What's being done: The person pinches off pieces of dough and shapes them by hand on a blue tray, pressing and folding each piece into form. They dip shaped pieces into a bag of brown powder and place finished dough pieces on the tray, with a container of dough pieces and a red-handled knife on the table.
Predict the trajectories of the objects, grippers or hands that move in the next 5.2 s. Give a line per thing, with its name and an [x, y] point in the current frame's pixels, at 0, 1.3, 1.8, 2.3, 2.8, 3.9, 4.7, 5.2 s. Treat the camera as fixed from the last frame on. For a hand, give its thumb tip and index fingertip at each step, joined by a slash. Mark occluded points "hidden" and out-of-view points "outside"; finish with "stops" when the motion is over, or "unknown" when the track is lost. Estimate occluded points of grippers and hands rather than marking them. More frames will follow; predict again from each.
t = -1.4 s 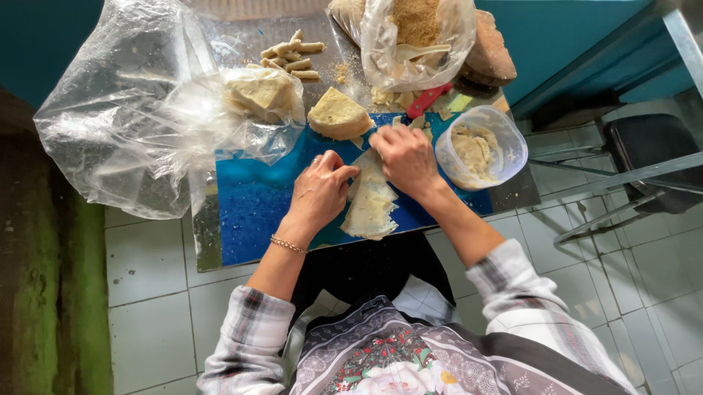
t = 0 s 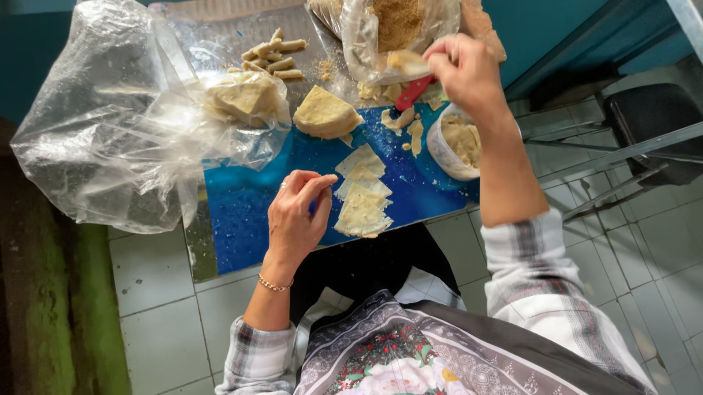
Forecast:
small pale plastic spoon: [408, 61] hidden [403, 45] stops
thin dough wrapper piece: [361, 217] [365, 220] [363, 221] [360, 225] [362, 218] [398, 220] [407, 211] [405, 211]
left hand: [329, 191]/[334, 181] [351, 233]/[338, 227] [352, 233]/[346, 229] [353, 236]/[352, 224] [354, 221]/[354, 216] [354, 228]/[355, 216] [397, 236]/[403, 222] [402, 224]/[404, 218]

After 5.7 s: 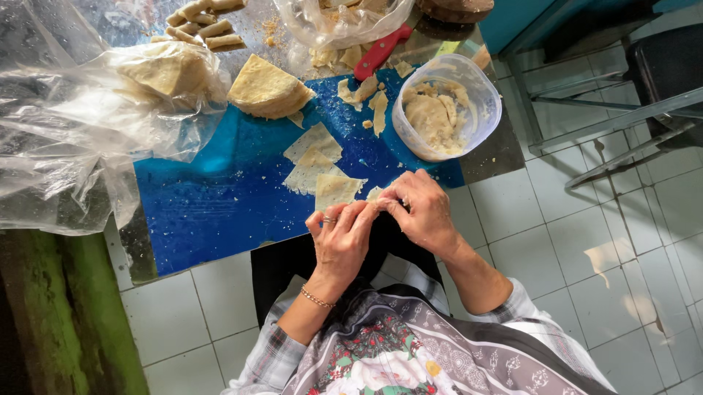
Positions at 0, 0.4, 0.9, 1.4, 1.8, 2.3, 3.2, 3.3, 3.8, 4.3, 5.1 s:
thin dough wrapper piece: [375, 196] [373, 200] [376, 194] [298, 98] [226, 10] hidden hidden hidden hidden hidden hidden
thin dough wrapper piece: [336, 191] [336, 191] [336, 191] [336, 191] [336, 191] [336, 191] [335, 197] [335, 198] [332, 199] [327, 199] [317, 204]
left hand: [372, 216]/[378, 202] [369, 209]/[371, 201] [370, 204]/[373, 194] [371, 184]/[368, 176] [301, 197]/[296, 184] [316, 210]/[312, 203] [326, 219]/[324, 203] [324, 216]/[324, 199] [321, 205]/[325, 184] [323, 201]/[321, 186] [310, 203]/[296, 187]
right hand: [383, 200]/[386, 198] [380, 204]/[382, 198] [384, 198]/[383, 189] [378, 187]/[375, 169] [231, 18]/[227, 2] [435, 158]/[435, 131] [428, 157]/[444, 140] [425, 160]/[447, 139] [350, 186]/[326, 173] outside outside

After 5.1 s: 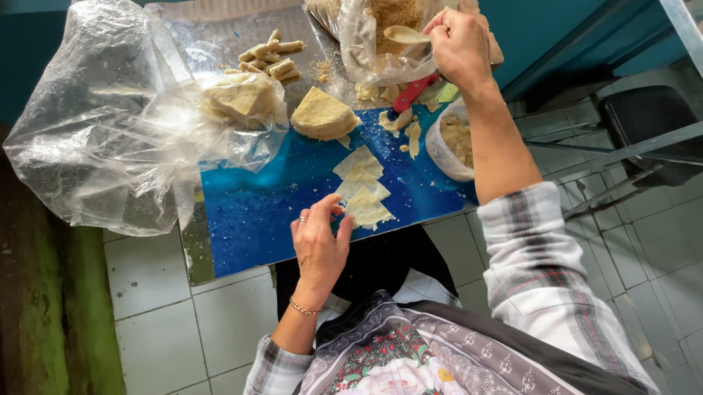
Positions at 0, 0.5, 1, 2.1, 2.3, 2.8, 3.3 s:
small pale plastic spoon: [406, 35] [406, 41] [406, 47] [374, 204] [372, 206] [386, 188] hidden
left hand: [350, 217]/[339, 201] [348, 213]/[340, 210] [348, 212]/[339, 208] [358, 222]/[358, 210] [353, 220]/[348, 208] [350, 219]/[346, 211] [358, 229]/[360, 215]
right hand: [441, 28]/[429, 32] [405, 24]/[405, 25] [429, 44]/[429, 47] [391, 204]/[384, 193] [393, 205]/[384, 193] [404, 179]/[402, 176] [401, 35]/[408, 28]

